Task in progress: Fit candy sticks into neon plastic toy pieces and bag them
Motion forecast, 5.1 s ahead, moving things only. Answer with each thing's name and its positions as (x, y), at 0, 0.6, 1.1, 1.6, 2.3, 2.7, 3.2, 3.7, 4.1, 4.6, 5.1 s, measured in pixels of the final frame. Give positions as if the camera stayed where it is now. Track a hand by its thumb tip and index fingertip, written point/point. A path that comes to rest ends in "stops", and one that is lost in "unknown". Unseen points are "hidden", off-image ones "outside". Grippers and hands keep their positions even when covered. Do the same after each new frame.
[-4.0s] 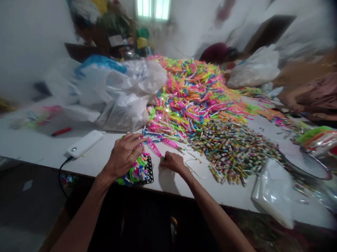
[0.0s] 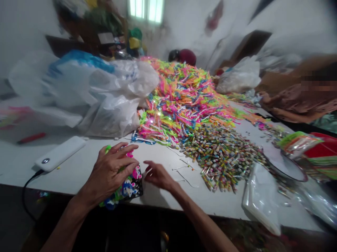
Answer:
black rack of neon candy toys: (126, 185) (125, 184) (124, 183) (125, 181) (124, 183) (127, 183) (126, 183) (128, 184) (126, 181) (118, 180) (118, 180)
green plastic toy piece: hidden (153, 164) (144, 166) (152, 159) hidden hidden hidden hidden hidden hidden hidden
green plastic toy piece: hidden hidden hidden hidden hidden hidden hidden (168, 147) (170, 148) (168, 144) (163, 197)
left hand: (136, 164)/(140, 164) (134, 162)/(142, 154) (133, 161)/(135, 161) (132, 161)/(136, 160) (136, 164)/(137, 159) (136, 162)/(137, 158) (135, 162)/(137, 158) (137, 162)/(138, 157) (126, 167)/(131, 152) (183, 244)/(192, 241) (175, 207)/(174, 203)
right hand: (152, 171)/(147, 158) (163, 173)/(162, 175) (152, 178)/(149, 176) (148, 180)/(146, 178) (142, 190)/(140, 191) (163, 145)/(161, 145) (160, 137)/(159, 132) (174, 154)/(172, 153) (178, 156)/(177, 157) (171, 154)/(171, 152) (181, 211)/(181, 213)

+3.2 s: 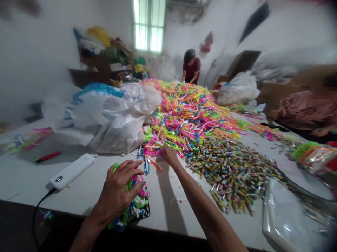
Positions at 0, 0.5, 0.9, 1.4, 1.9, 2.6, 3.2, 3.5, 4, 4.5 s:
black rack of neon candy toys: (134, 203) (135, 203) (134, 201) (127, 199) stops
green plastic toy piece: hidden (174, 162) (175, 163) (174, 159) (172, 220) outside outside outside outside (161, 246)
left hand: (143, 180)/(144, 176) (144, 180)/(145, 174) (134, 185)/(139, 170) outside (185, 231)/(184, 226) outside outside outside outside outside
right hand: (165, 153)/(164, 148) (180, 170)/(178, 169) (184, 173)/(183, 173) (177, 170)/(177, 168) (192, 237)/(192, 240) outside outside outside outside outside

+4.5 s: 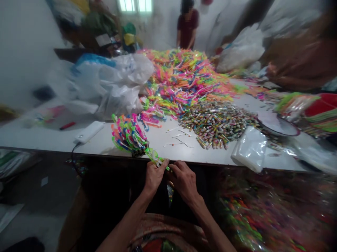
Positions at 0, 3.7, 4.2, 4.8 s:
clear plastic bag: hidden hidden (263, 145) (272, 142)
right hand: (168, 170)/(167, 169) (208, 142)/(215, 134) (243, 146)/(242, 145) (308, 107)/(300, 107)

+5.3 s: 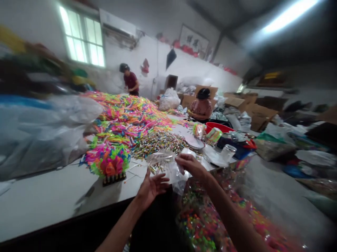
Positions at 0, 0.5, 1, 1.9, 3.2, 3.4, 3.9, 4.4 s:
clear plastic bag: (168, 169) (141, 200) (144, 199) (142, 211) (138, 202) (133, 201) (136, 200) (143, 192)
small white paper label: hidden hidden (130, 176) (136, 148) hidden hidden hidden hidden
left hand: (151, 169)/(164, 177) (140, 188)/(137, 189) (134, 194)/(132, 200) (137, 213)/(131, 219) (129, 200)/(129, 208) (125, 193)/(121, 205) (123, 188)/(118, 202) (141, 185)/(130, 199)
right hand: (176, 158)/(180, 165) (149, 211)/(155, 216) (151, 207)/(157, 213) (136, 151)/(136, 152) (107, 152)/(102, 151) (106, 153)/(106, 155) (103, 152)/(103, 150) (159, 186)/(158, 192)

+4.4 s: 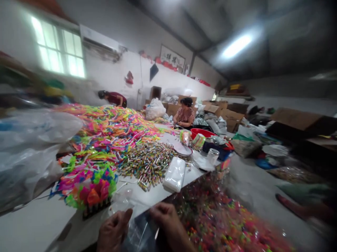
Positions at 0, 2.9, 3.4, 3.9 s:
black rack of neon candy toys: (93, 193) (103, 208) (100, 209) (101, 210)
clear plastic bag: (135, 220) (101, 185) (101, 165) (101, 185)
left hand: (132, 212)/(119, 233) (91, 209)/(95, 205) (81, 176)/(82, 178) (82, 195)/(87, 202)
right hand: (152, 209)/(151, 215) (116, 186)/(110, 188) (121, 168)/(122, 168) (116, 185)/(119, 190)

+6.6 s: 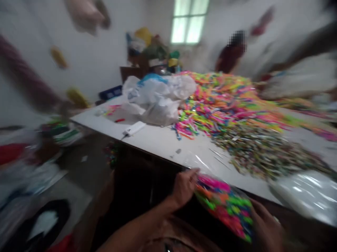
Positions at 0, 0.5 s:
black rack of neon candy toys: (224, 205) (240, 168)
clear plastic bag: (219, 198) (232, 157)
left hand: (200, 170)/(204, 167) (220, 121)/(219, 125)
right hand: (244, 196)/(242, 196) (275, 140)/(282, 147)

